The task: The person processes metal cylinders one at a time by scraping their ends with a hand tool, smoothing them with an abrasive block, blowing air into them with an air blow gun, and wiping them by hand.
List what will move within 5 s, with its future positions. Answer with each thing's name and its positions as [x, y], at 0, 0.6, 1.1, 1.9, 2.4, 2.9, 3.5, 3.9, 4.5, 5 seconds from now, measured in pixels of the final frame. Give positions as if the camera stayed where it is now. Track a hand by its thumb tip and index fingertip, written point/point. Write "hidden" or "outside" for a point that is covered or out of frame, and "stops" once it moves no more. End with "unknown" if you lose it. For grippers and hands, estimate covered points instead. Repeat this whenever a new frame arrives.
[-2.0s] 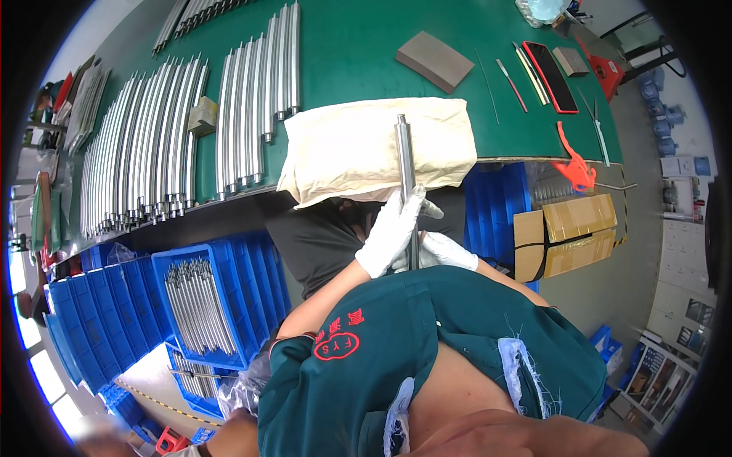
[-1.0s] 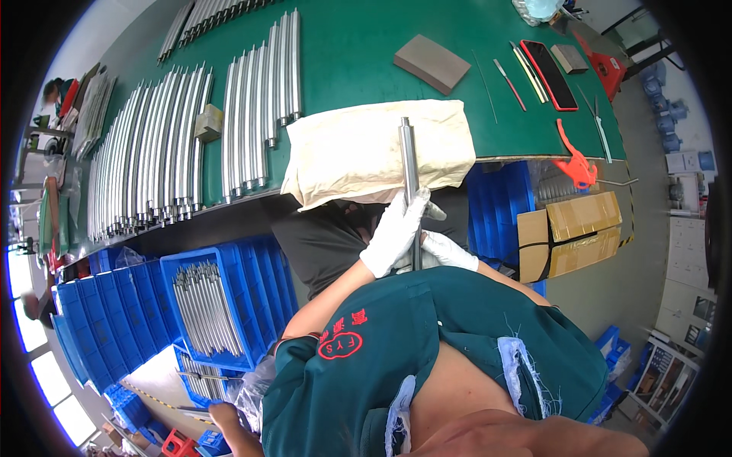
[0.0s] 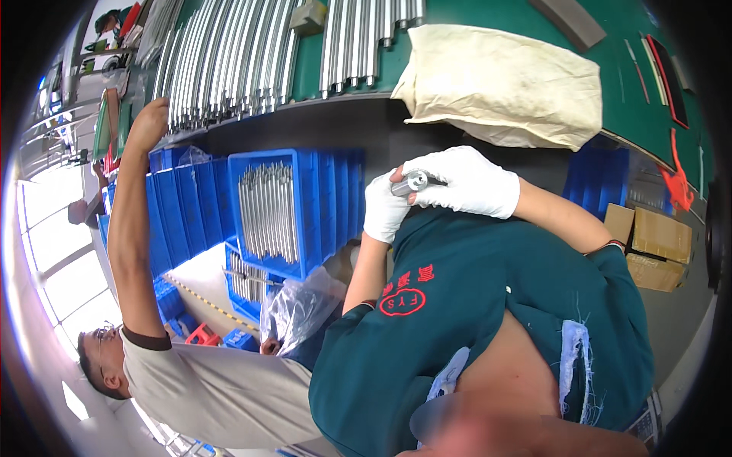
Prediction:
steel cylinder: [409, 184] [403, 194] [402, 200] [413, 192] [436, 188] [421, 189] [442, 200] [437, 204] [449, 214] [450, 214]
small file with red handle: [637, 71] [637, 71] [637, 71] [637, 71] [637, 71] [637, 71] [646, 40] [475, 188] [483, 201] [487, 201]
left hand: [418, 188]/[412, 173] [418, 194]/[404, 191] [417, 202]/[405, 189] [418, 186]/[408, 177] [456, 168]/[443, 166] [460, 168]/[452, 167] [458, 182]/[476, 170] [461, 192]/[473, 181] [472, 204]/[480, 198] [472, 203]/[483, 195]
right hand: [415, 201]/[403, 186] [403, 204]/[392, 189] [402, 208]/[391, 193] [420, 204]/[402, 182] [608, 52]/[613, 36] [642, 73]/[652, 65] [654, 80]/[646, 70] [498, 199]/[468, 177] [503, 202]/[468, 204] [511, 204]/[480, 202]

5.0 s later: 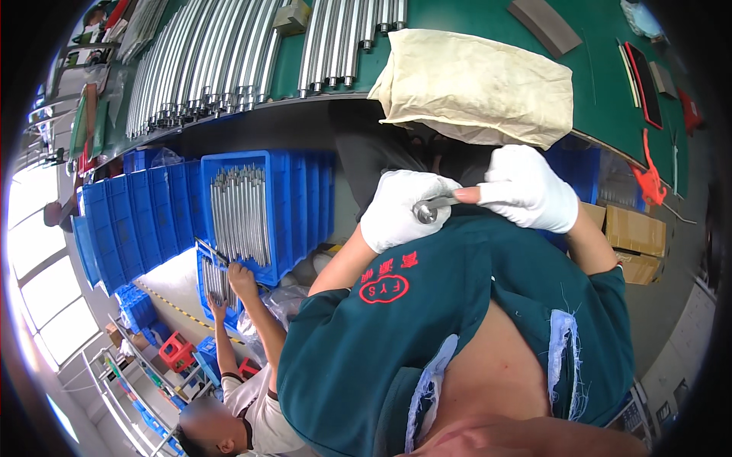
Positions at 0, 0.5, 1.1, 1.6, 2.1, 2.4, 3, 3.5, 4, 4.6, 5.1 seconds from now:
steel cylinder: [423, 211] [433, 218] [395, 191] [408, 198] [425, 213] [432, 217] [438, 216] [431, 201] [385, 195] [420, 192] [430, 165]
small file with red handle: [460, 198] [461, 206] [476, 160] [453, 181] [455, 200] [461, 201] [447, 209] [456, 192] [448, 170] [440, 183] [620, 77]
left hand: [444, 200]/[456, 192] [450, 223]/[457, 217] [419, 172]/[435, 158] [429, 177]/[437, 146] [447, 202]/[462, 188] [448, 221]/[454, 212] [449, 219]/[455, 212] [446, 201]/[458, 186] [411, 165]/[427, 145] [432, 189]/[443, 173] [438, 154]/[447, 142]
right hand: [483, 200]/[453, 197] [483, 204]/[450, 208] [499, 178]/[476, 159] [480, 194]/[456, 180] [480, 199]/[447, 202] [486, 197]/[451, 206] [485, 198]/[448, 207] [478, 195]/[450, 190] [473, 187]/[446, 171] [467, 192]/[438, 181] [611, 94]/[608, 68]

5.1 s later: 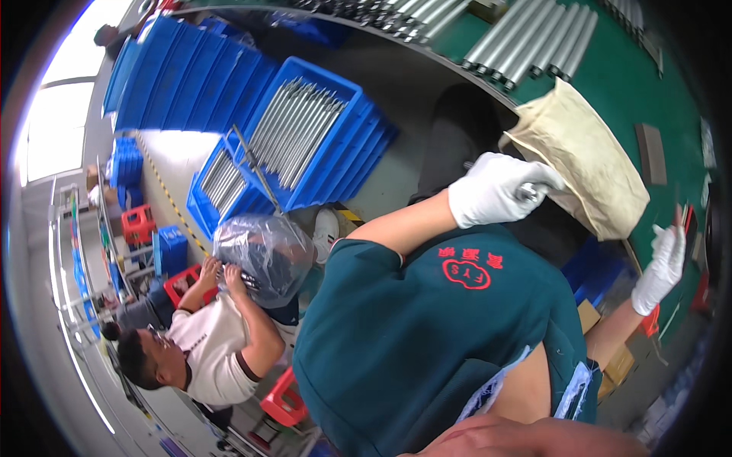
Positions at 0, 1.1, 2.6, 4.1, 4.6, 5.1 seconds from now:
steel cylinder: [527, 193] [489, 165] [499, 201] [497, 166] [500, 145] [498, 152]
gray abrasive block: [652, 154] [652, 154] [533, 159] [533, 128] [548, 135] [561, 132]
left hand: [537, 189]/[551, 184] [508, 158]/[523, 155] [517, 201]/[533, 192] [508, 169]/[516, 146] [515, 152]/[504, 129] [521, 151]/[515, 134]
right hand: [664, 227]/[672, 208] [618, 176]/[635, 143] [560, 196]/[551, 164] [548, 193]/[543, 148] [554, 185]/[552, 139] [564, 186]/[566, 143]

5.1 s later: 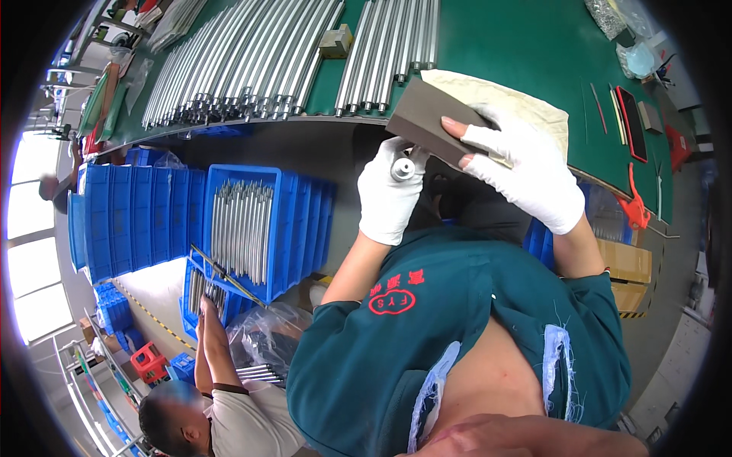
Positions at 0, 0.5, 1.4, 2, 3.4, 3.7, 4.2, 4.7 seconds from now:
steel cylinder: [404, 168] [393, 158] [371, 189] [384, 188] [370, 200] [370, 199] [363, 201] [369, 213]
gray abrasive block: [438, 123] [430, 134] [564, 70] stops
orange air blow gun: [635, 208] [635, 208] [635, 208] [635, 208] [472, 215] [476, 214] [646, 211] [638, 204]
left hand: [424, 156]/[411, 145] [407, 157]/[387, 138] [398, 162]/[391, 149] [407, 170]/[423, 157] [385, 191]/[370, 200] [384, 191]/[371, 199] [379, 190]/[366, 204] [382, 198]/[377, 211]
right hand: [464, 169]/[447, 130] [456, 177]/[437, 133] [562, 95]/[559, 72] [607, 213]/[609, 212] [470, 228]/[469, 210] [475, 231]/[471, 207] [636, 208]/[636, 198] [622, 203]/[626, 202]

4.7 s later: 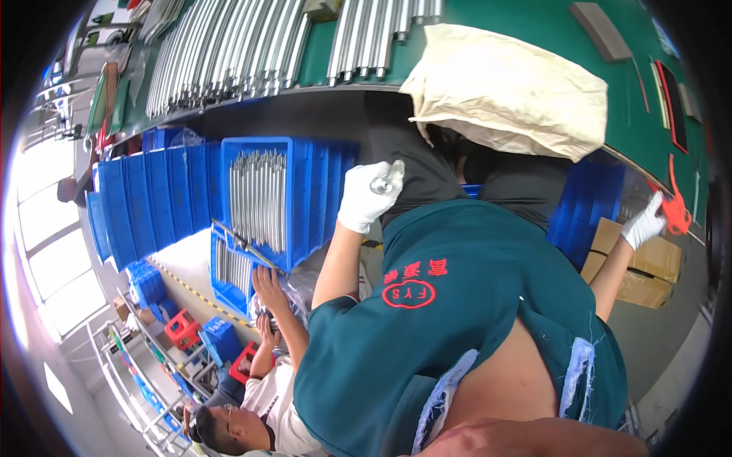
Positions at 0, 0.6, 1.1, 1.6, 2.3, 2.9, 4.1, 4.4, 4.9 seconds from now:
steel cylinder: [382, 185] [377, 195] [387, 192] [389, 193] [380, 211] [379, 214] [423, 163] [437, 179] [442, 182]
left hand: [396, 168]/[390, 182] [396, 169]/[389, 188] [407, 188]/[391, 186] [405, 194]/[393, 191] [407, 211]/[387, 211] [409, 213]/[388, 206] [467, 154]/[466, 174] [469, 171]/[464, 180] [477, 180]/[469, 186]
right hand: [660, 192]/[664, 191] [501, 187]/[499, 172] [399, 196]/[389, 180] [398, 195]/[398, 183] [391, 213]/[393, 200] [392, 220]/[391, 203] [415, 186]/[402, 174] [426, 193]/[417, 188] [422, 188]/[420, 187]

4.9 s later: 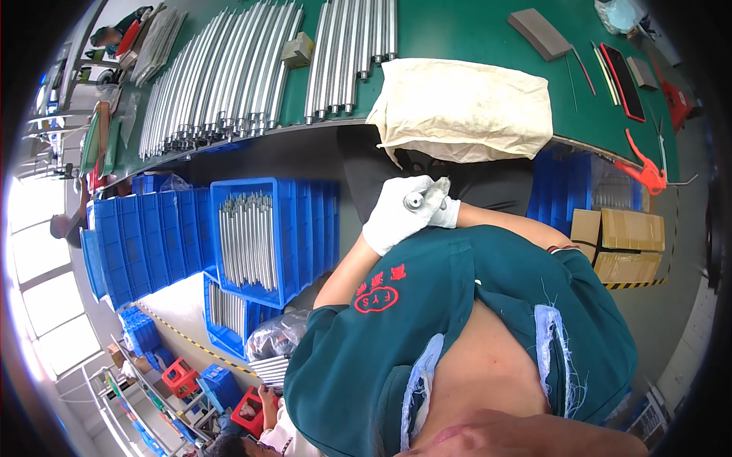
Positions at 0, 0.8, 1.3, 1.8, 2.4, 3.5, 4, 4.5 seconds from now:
steel cylinder: [414, 202] [406, 165] [412, 159] [465, 92] outside outside stops
left hand: [441, 191]/[436, 198] [441, 154]/[437, 157] [443, 150]/[432, 154] [381, 150]/[376, 131] [292, 7]/[303, 26] [261, 8]/[256, 10] [251, 9]/[252, 10] outside
right hand: [398, 212]/[397, 212] [387, 214]/[377, 190] [389, 208]/[380, 194] [454, 82]/[421, 118] outside/[397, 9] [401, 16]/[392, 33] stops

